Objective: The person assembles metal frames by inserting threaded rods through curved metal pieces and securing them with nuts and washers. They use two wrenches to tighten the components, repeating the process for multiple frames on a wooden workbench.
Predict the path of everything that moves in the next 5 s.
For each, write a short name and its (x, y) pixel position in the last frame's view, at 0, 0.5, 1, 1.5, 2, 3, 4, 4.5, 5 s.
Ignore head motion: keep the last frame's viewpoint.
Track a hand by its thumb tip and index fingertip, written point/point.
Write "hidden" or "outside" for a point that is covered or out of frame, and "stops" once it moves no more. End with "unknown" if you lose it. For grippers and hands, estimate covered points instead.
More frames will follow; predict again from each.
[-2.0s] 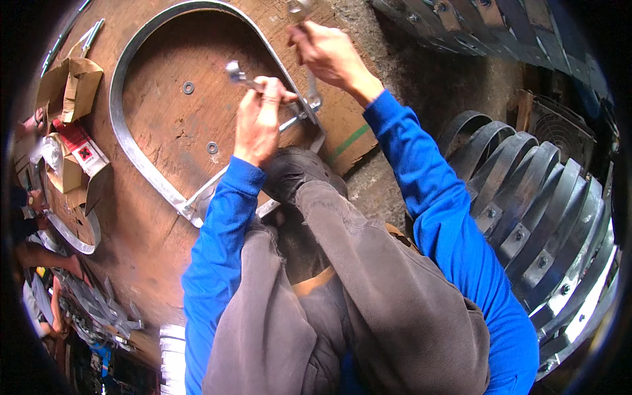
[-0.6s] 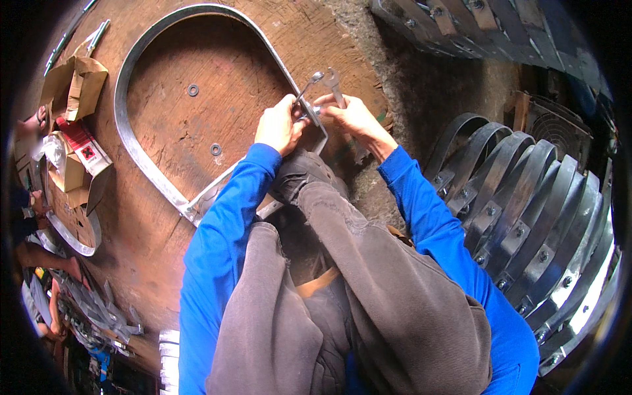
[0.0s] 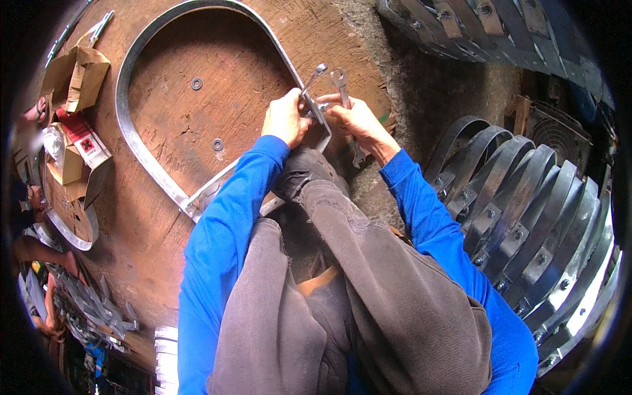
combination wrench with ring end: (307, 86) (305, 85) (216, 75) (256, 99) (146, 212) (157, 194) (158, 209) (163, 208) (166, 210)
double open-end wrench: (349, 116) (354, 115) (364, 105) (329, 87) (314, 79) (347, 118) (358, 168) (316, 77) (328, 94)
left hand: (314, 119)/(299, 107) (311, 114)/(298, 103) (225, 81)/(229, 105) (244, 83)/(254, 91) (134, 203)/(150, 207) (154, 185)/(165, 190) (153, 198)/(166, 205) (164, 196)/(178, 202) (165, 199)/(179, 203)
right hand: (327, 109)/(322, 107) (336, 104)/(332, 106) (347, 105)/(343, 115) (318, 66)/(317, 87) (295, 67)/(308, 78) (328, 108)/(329, 112) (352, 170)/(350, 165) (294, 72)/(307, 78) (308, 86)/(312, 90)

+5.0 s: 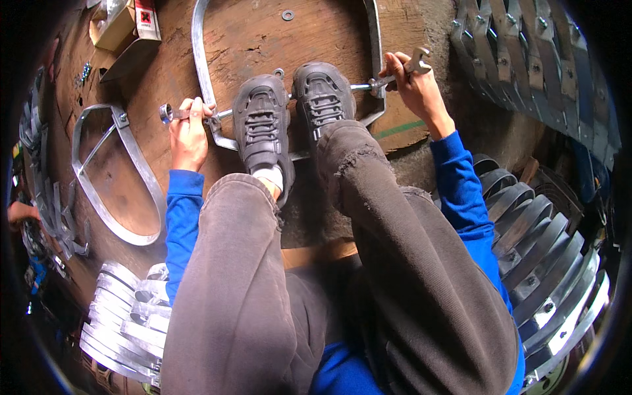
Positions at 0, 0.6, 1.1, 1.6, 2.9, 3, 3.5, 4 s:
double open-end wrench: (400, 73) (413, 75) (425, 91) (376, 66) (379, 68) (377, 62) (369, 76) (374, 120)
right hand: (389, 58)/(386, 66) (408, 71)/(403, 62) (406, 86)/(408, 85) (368, 56)/(375, 59) (387, 64)/(392, 65) (378, 60)/(382, 59) (331, 18)/(333, 17) (371, 133)/(376, 119)

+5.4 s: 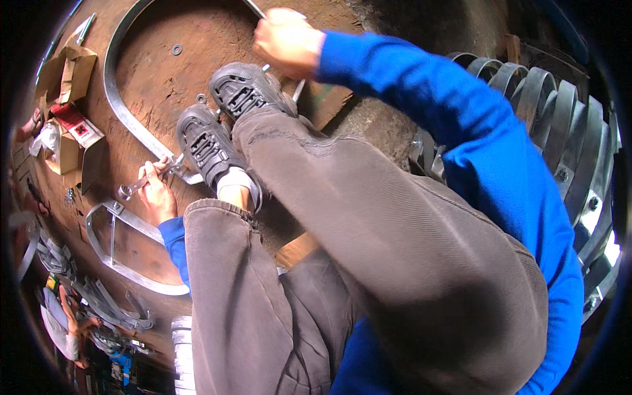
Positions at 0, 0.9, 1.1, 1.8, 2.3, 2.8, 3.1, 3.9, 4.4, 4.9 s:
combination wrench with ring end: (147, 179) (152, 174) (151, 171) (149, 174) (147, 177) (153, 173) (154, 172) (161, 177) (163, 166) (153, 173)
double open-end wrench: (267, 65) (298, 42) (291, 42) (304, 87) (340, 84) (347, 48) (332, 54) (315, 37) (309, 27) (321, 20)
left hand: (146, 167)/(159, 170) (150, 161)/(164, 164) (151, 158)/(164, 162) (147, 161)/(160, 164) (146, 163)/(159, 168) (151, 160)/(164, 164) (153, 159)/(166, 163) (161, 161)/(171, 166) (163, 155)/(173, 160) (149, 158)/(163, 166)
right hand: (269, 57)/(271, 54) (294, 28)/(302, 26) (250, 20)/(255, 18) (306, 85)/(306, 70) (348, 95)/(345, 76) (358, 52)/(353, 47) (343, 55)/(326, 43) (310, 37)/(320, 33) (307, 54)/(312, 49) (318, 45)/(326, 41)

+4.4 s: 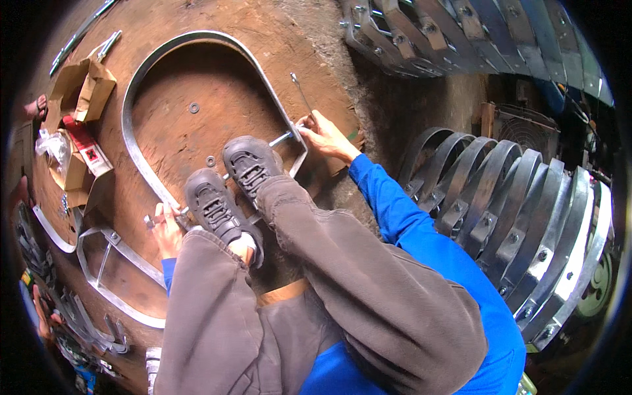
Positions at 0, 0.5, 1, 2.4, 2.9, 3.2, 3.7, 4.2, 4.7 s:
combination wrench with ring end: (166, 216) (160, 223) (145, 226) (181, 250) (181, 249) (208, 247) (204, 254) (207, 252) (196, 254)
double open-end wrench: (305, 104) (316, 98) (328, 106) (201, 228) (164, 192) (170, 170) (193, 220) (176, 204) (201, 231)
left hand: (168, 206)/(175, 212) (157, 209)/(169, 218) (141, 213)/(157, 222) (168, 237)/(180, 234) (168, 235)/(181, 234) (208, 240)/(208, 238) (196, 242)/(200, 238) (201, 242)/(204, 238) (191, 238)/(192, 237)
right hand: (300, 130)/(306, 125) (311, 122)/(318, 118) (322, 101)/(317, 112) (208, 236)/(196, 234) (153, 192)/(161, 188) (157, 164)/(169, 158) (188, 215)/(182, 211) (176, 214)/(174, 208) (209, 233)/(190, 234)

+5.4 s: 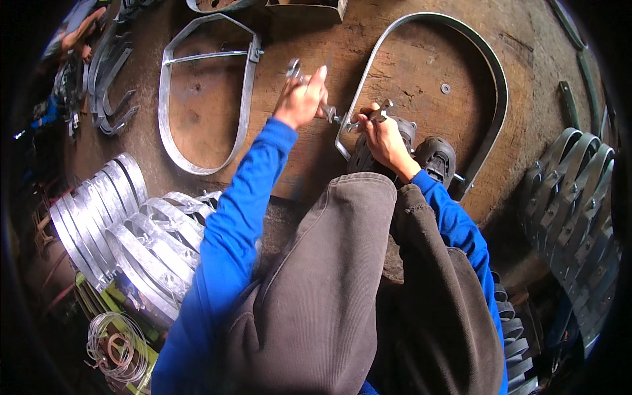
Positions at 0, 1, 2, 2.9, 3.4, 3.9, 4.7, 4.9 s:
combination wrench with ring end: (313, 92) (351, 71) (327, 156) (314, 83) (342, 74) (334, 88) (324, 156) (332, 137)
double open-end wrench: (370, 116) (374, 118) (375, 91) (341, 165) (328, 166) (326, 145) (374, 93) (353, 95)
left hand: (322, 70)/(315, 102) (362, 61)/(350, 81) (333, 171)/(333, 166) (324, 62)/(316, 89) (359, 54)/(344, 75) (349, 81)/(339, 100) (333, 157)/(332, 155) (338, 164)/(337, 161)
right hand: (359, 120)/(359, 117) (362, 122)/(361, 119) (372, 82)/(373, 88) (350, 172)/(339, 160) (334, 181)/(332, 169) (334, 154)/(335, 142) (373, 69)/(388, 50) (342, 67)/(345, 61)

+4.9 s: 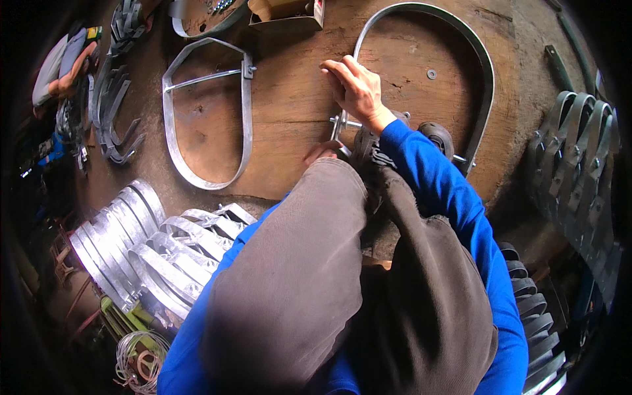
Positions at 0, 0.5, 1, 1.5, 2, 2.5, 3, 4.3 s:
combination wrench with ring end: (332, 138) (332, 138) (313, 147) (448, 81) (470, 112) (474, 119) (471, 179) (436, 195)
double open-end wrench: (341, 97) (346, 88) (388, 99) (511, 184) (478, 199) (473, 199) (490, 205) (516, 179)
left hand: (341, 163)/(340, 160) (342, 169)/(336, 167) (321, 159)/(314, 157) (463, 82)/(453, 101) (480, 110)/(472, 122) (483, 116)/(475, 126) (479, 179)/(471, 179) (433, 206)/(431, 199)
right hand: (326, 72)/(328, 66) (335, 52)/(340, 55) (421, 62)/(409, 67) (541, 199)/(521, 196) (483, 222)/(472, 220) (475, 223)/(463, 226) (503, 209)/(482, 209) (548, 186)/(531, 187)

